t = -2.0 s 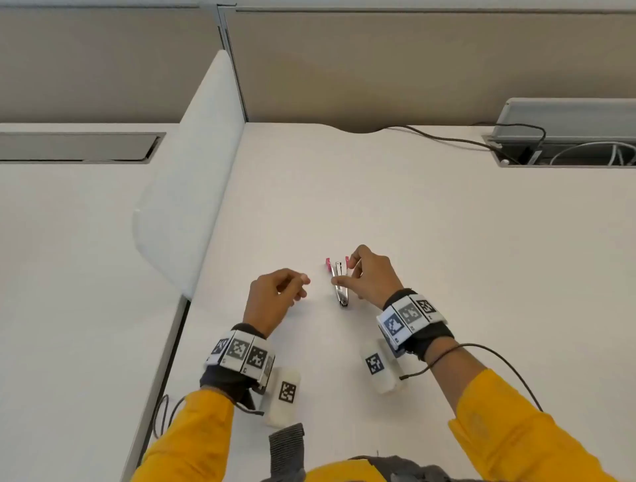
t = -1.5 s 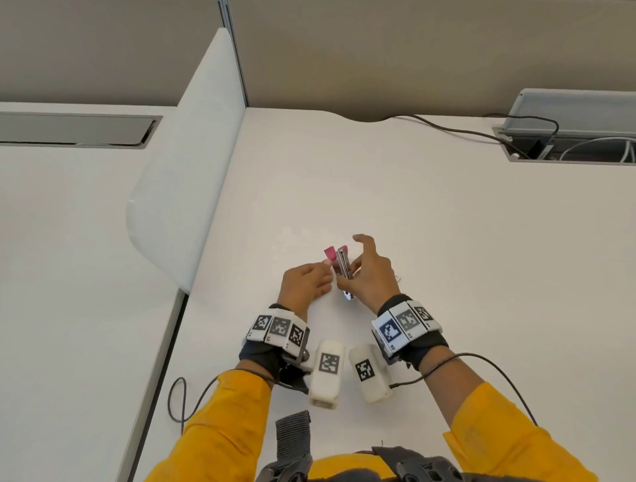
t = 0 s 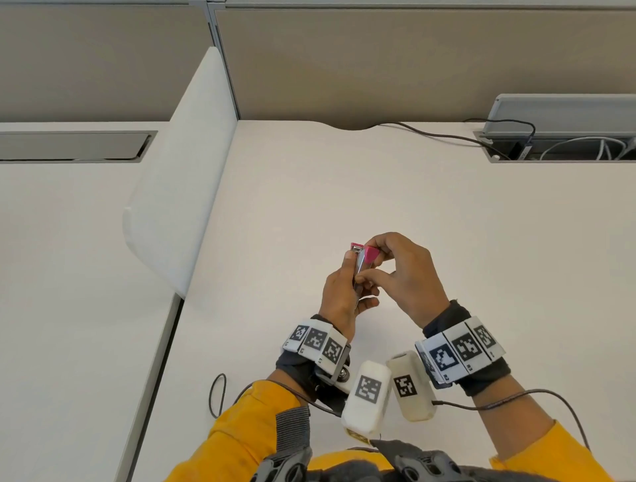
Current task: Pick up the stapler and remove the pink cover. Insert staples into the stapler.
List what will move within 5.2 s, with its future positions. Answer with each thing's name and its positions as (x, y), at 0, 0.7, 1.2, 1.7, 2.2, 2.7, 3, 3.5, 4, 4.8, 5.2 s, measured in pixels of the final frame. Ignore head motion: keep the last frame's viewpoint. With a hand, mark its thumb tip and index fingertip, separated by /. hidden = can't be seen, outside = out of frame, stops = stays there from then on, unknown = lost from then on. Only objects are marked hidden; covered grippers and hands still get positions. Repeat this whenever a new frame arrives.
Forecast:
small metal stapler with pink ends: (361, 266) (339, 271) (350, 280) (348, 296) (343, 300) (342, 301) (345, 299) (347, 304) (347, 308) (342, 301) (345, 301)
short strip of staples: (386, 276) (386, 276) (386, 276) (386, 276) (386, 276) (384, 271) (372, 271) (372, 269) (353, 290) (366, 275) (366, 274)
left hand: (344, 251)/(370, 268) (336, 257)/(353, 260) (346, 267)/(359, 280) (345, 259)/(357, 284) (349, 289)/(352, 291) (347, 290)/(351, 290) (350, 287)/(363, 279) (352, 293)/(358, 288) (352, 298)/(361, 295) (347, 290)/(362, 279) (350, 289)/(362, 280)
right hand: (359, 276)/(368, 255) (365, 289)/(345, 283) (351, 246)/(344, 225) (373, 262)/(349, 262) (408, 262)/(400, 257) (385, 277)/(380, 269) (374, 272)/(371, 263) (374, 271)/(370, 267) (360, 297)/(342, 286) (370, 275)/(365, 267) (373, 276)/(367, 267)

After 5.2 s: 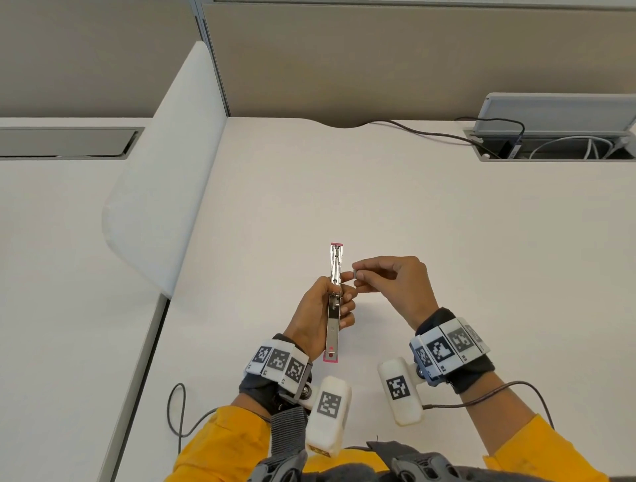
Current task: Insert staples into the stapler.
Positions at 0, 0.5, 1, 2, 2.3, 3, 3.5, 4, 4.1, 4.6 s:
short strip of staples: (355, 273) (343, 273) (340, 275) hidden hidden hidden hidden hidden hidden hidden
left hand: (339, 288)/(351, 279) (343, 291)/(348, 288) (347, 292)/(348, 293) (348, 293)/(351, 292) (339, 289)/(343, 291) (343, 294)/(347, 296) (330, 284)/(340, 286) (311, 255)/(355, 285) (312, 253)/(362, 276) (319, 258)/(356, 272)
right hand: (362, 275)/(356, 265) (346, 278)/(342, 267) (345, 280)/(338, 272) (356, 278)/(344, 268) (359, 275)/(343, 270) (370, 276)/(353, 258) (334, 286)/(330, 282) (336, 268)/(334, 264) (335, 274)/(330, 266) (335, 272)/(331, 253)

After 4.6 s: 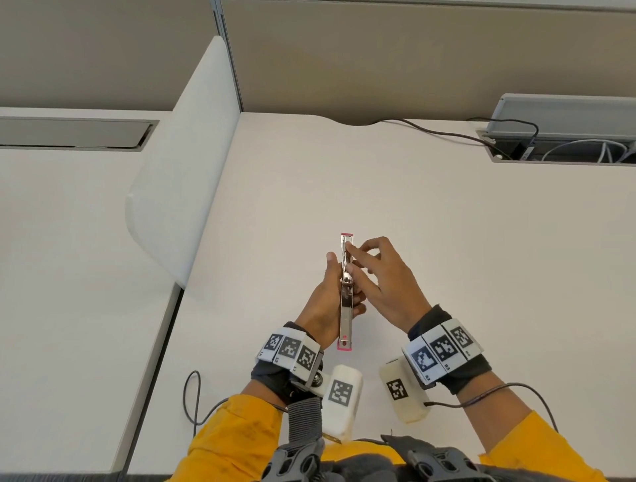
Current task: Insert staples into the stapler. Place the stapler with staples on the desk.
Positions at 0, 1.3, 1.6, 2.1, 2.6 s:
small metal stapler with pink ends: (346, 290) (342, 280) (360, 268) (358, 278) (355, 223)
left hand: (333, 251)/(369, 267) (339, 262)/(359, 261) (355, 276)/(370, 274) (358, 270)/(347, 245) (315, 272)/(314, 261)
right hand: (349, 266)/(344, 247) (341, 308)/(341, 253) (355, 280)/(357, 253) (353, 292)/(356, 271) (346, 232)/(350, 216)

